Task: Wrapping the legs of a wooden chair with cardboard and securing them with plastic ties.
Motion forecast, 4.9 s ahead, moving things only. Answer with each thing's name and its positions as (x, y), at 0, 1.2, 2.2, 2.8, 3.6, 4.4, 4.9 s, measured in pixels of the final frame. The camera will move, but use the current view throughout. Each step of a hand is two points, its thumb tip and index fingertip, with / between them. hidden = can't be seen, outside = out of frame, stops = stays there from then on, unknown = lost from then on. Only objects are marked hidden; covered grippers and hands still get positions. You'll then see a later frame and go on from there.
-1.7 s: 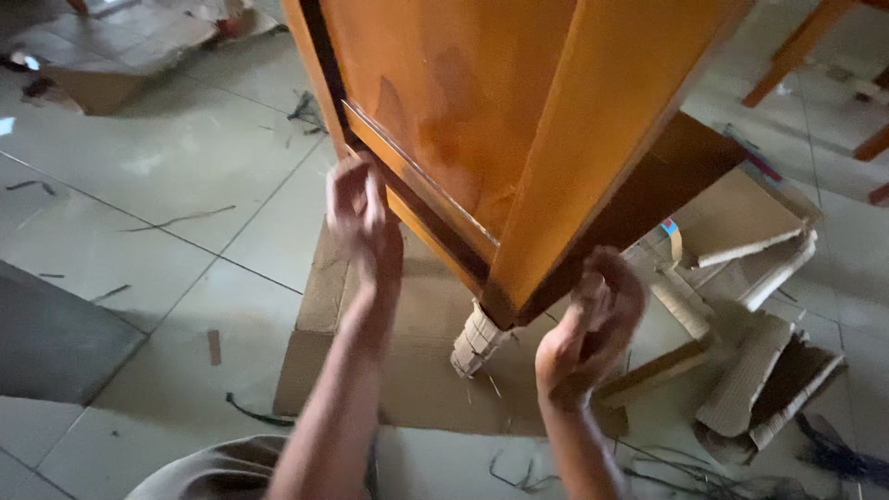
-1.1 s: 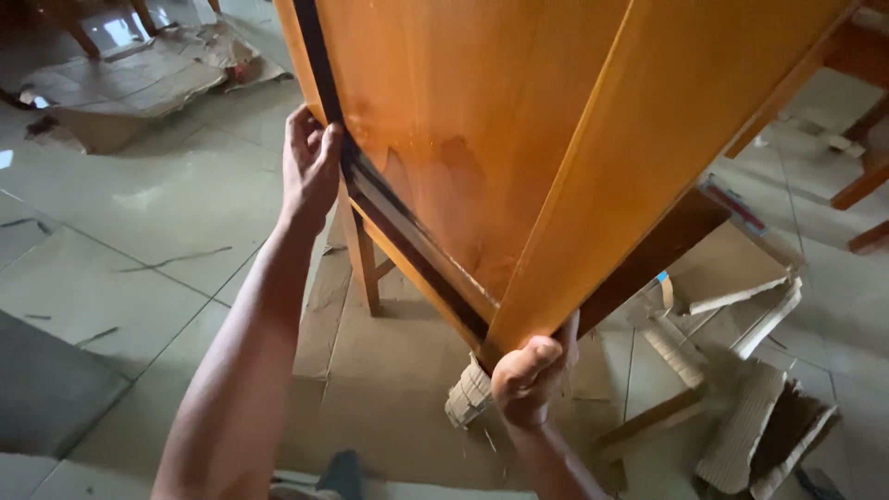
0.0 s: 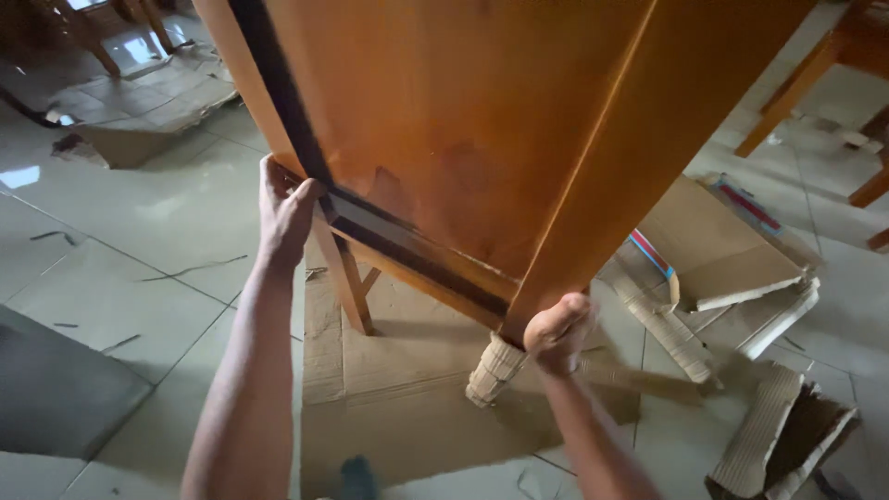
wooden chair: (465, 187) (526, 185) (498, 208) (480, 190) stops
narrow folded brown cardboard strip: (642, 382) (642, 382) (642, 382) (642, 382) (642, 382) (642, 382) (665, 291)
left hand: (321, 189)/(302, 164) (408, 313)/(396, 312) (504, 318)/(502, 321) (655, 443)/(665, 418) (603, 451)/(599, 419) unknown
right hand: (573, 299)/(576, 289) (565, 284)/(596, 264) (592, 259)/(588, 257) (650, 389)/(644, 391) (674, 440)/(670, 443) (622, 323)/(630, 296) (667, 347)/(663, 346)

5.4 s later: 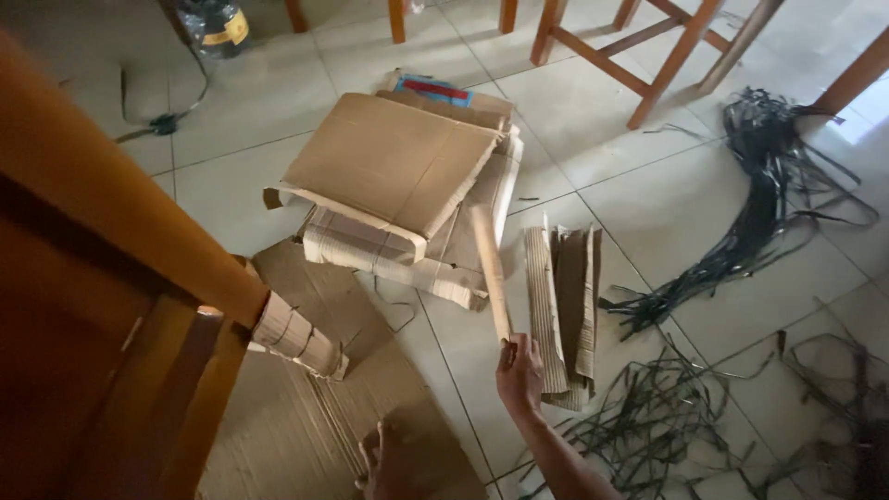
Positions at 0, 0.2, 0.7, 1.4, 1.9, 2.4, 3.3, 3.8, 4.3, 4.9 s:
pale corrugated cardboard piece: (543, 308) (543, 308) (546, 338) outside outside outside outside outside outside outside
left hand: (421, 469)/(398, 423) (431, 476)/(394, 421) outside/(414, 460) outside outside outside outside outside outside outside
right hand: (505, 343)/(510, 344) (527, 332)/(537, 328) (540, 382)/(539, 379) outside outside outside outside outside outside outside/(492, 494)

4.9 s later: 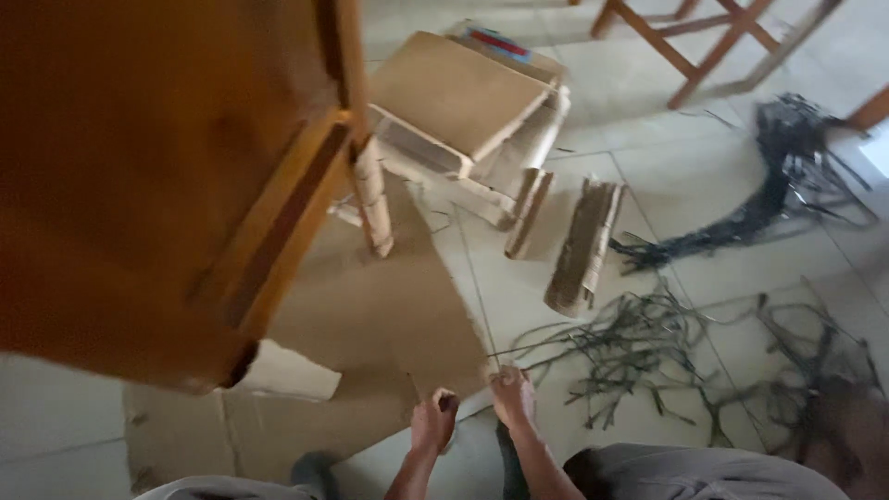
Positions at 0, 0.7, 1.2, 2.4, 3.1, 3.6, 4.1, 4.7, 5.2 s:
pale corrugated cardboard piece: (288, 372) (288, 372) (288, 372) (288, 372) (288, 372) (288, 372) (255, 346) (260, 347) (241, 360)
black plastic tie: hidden (495, 370) (460, 398) (424, 391) (431, 360) (319, 323) (244, 349) (238, 360) (209, 372)
left hand: (454, 400)/(453, 403) (455, 403)/(453, 405) (457, 379)/(463, 387) (420, 390)/(423, 378) (412, 398)/(416, 390) (302, 383)/(256, 391) (269, 346)/(220, 342) (275, 373)/(231, 337) (187, 366)/(202, 365)
right hand: (492, 379)/(502, 369) (505, 382)/(500, 370) (473, 406)/(455, 409) (434, 406)/(419, 393) (434, 350)/(428, 355) (320, 332)/(328, 339) (247, 358)/(237, 336) (227, 378)/(220, 335) (212, 386)/(216, 341)

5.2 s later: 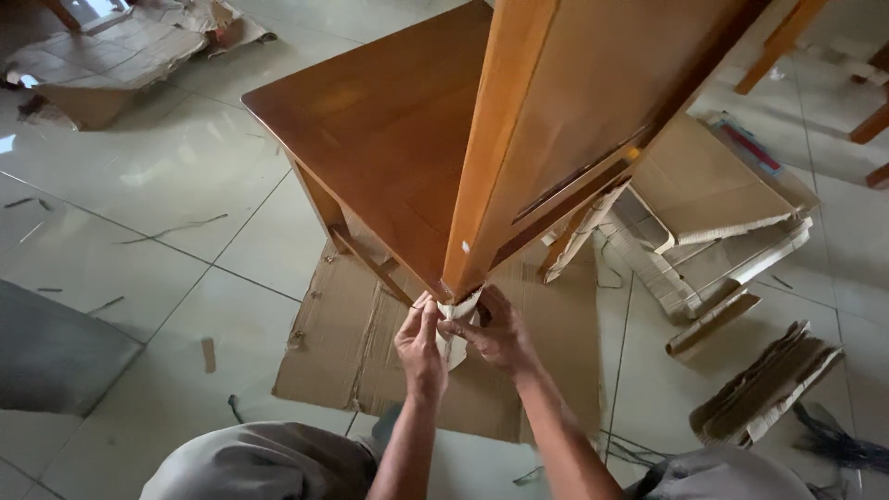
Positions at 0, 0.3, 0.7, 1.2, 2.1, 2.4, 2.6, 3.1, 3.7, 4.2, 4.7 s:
black plastic tie: (444, 317) (450, 320) (451, 321) (453, 330) (449, 328) (447, 329) (442, 338) (445, 340) stops
left hand: (438, 304)/(447, 309) (438, 313)/(439, 312) (438, 325)/(441, 322) (448, 335)/(447, 328) (445, 346)/(445, 334) (445, 349)/(440, 333) (438, 353)/(436, 335) (433, 361)/(435, 344) (426, 331)/(447, 330) (440, 336)/(450, 335) (449, 352)/(450, 335)
right hand: (439, 328)/(454, 297) (436, 318)/(472, 284) (457, 328)/(469, 322) (453, 353)/(451, 352) (452, 328)/(446, 334) (452, 328)/(443, 331) (457, 333)/(448, 339) (450, 348)/(449, 335) (454, 348)/(453, 340) (462, 343)/(467, 338) (456, 348)/(452, 338)

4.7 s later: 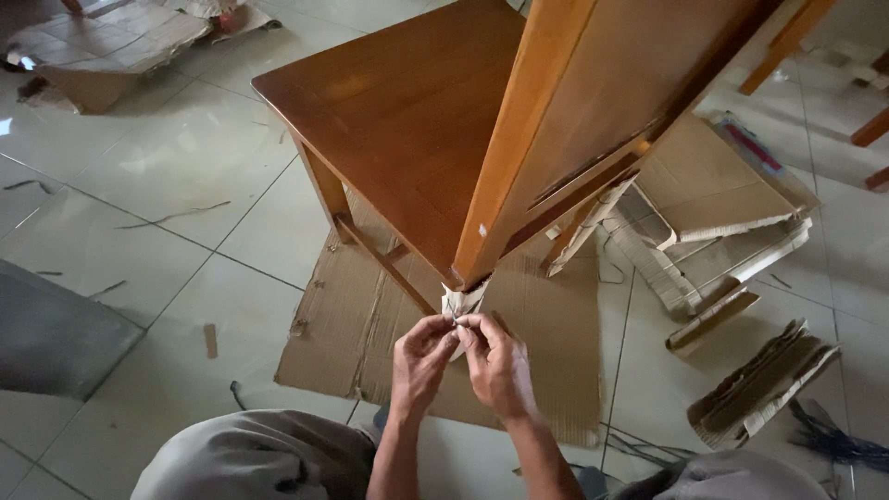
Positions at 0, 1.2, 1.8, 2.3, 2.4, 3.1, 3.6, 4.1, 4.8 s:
left hand: (454, 338)/(455, 321) (428, 308)/(432, 310) (434, 317)/(440, 317) (455, 326)/(457, 325) (447, 323)/(454, 320) (450, 314)/(447, 307) (451, 315)/(449, 310) stops
right hand: (463, 333)/(459, 324) (483, 334)/(473, 323) (479, 327)/(468, 317) (457, 323)/(457, 314) (456, 322)/(456, 312) (461, 322)/(461, 313) (463, 320)/(465, 314) (457, 323)/(459, 316) (458, 326)/(454, 315)

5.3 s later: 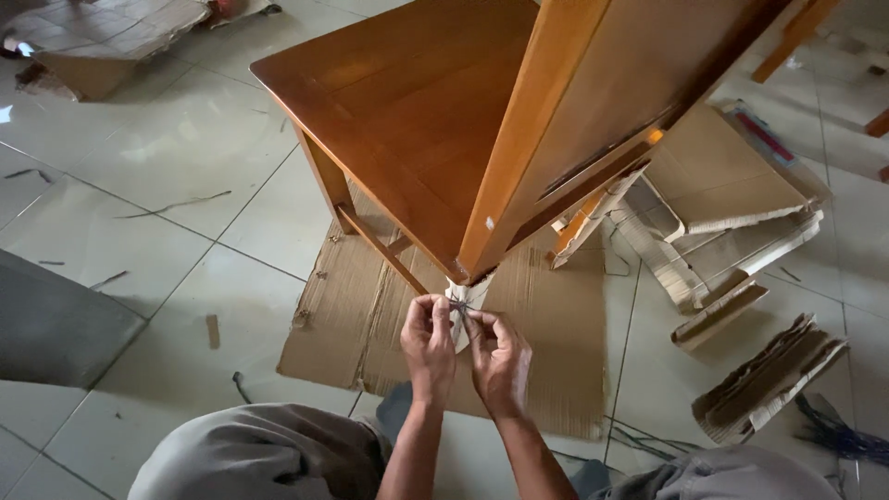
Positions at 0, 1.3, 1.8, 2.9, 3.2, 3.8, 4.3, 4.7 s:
black plastic tie: hidden hidden hidden hidden hidden hidden (584, 459) (565, 427)
left hand: (442, 305)/(449, 307) (454, 302)/(453, 303) (464, 333)/(459, 332) (596, 465)/(586, 464) (592, 471)/(583, 472) (586, 469)/(577, 474) (584, 452)/(573, 454) (566, 420)/(570, 432)
right hand: (467, 325)/(471, 317) (476, 352)/(481, 363) (482, 359)/(484, 365) (609, 472)/(613, 471) (632, 488)/(642, 480) (629, 488)/(647, 468) (597, 465)/(599, 452) (575, 476)/(562, 457)

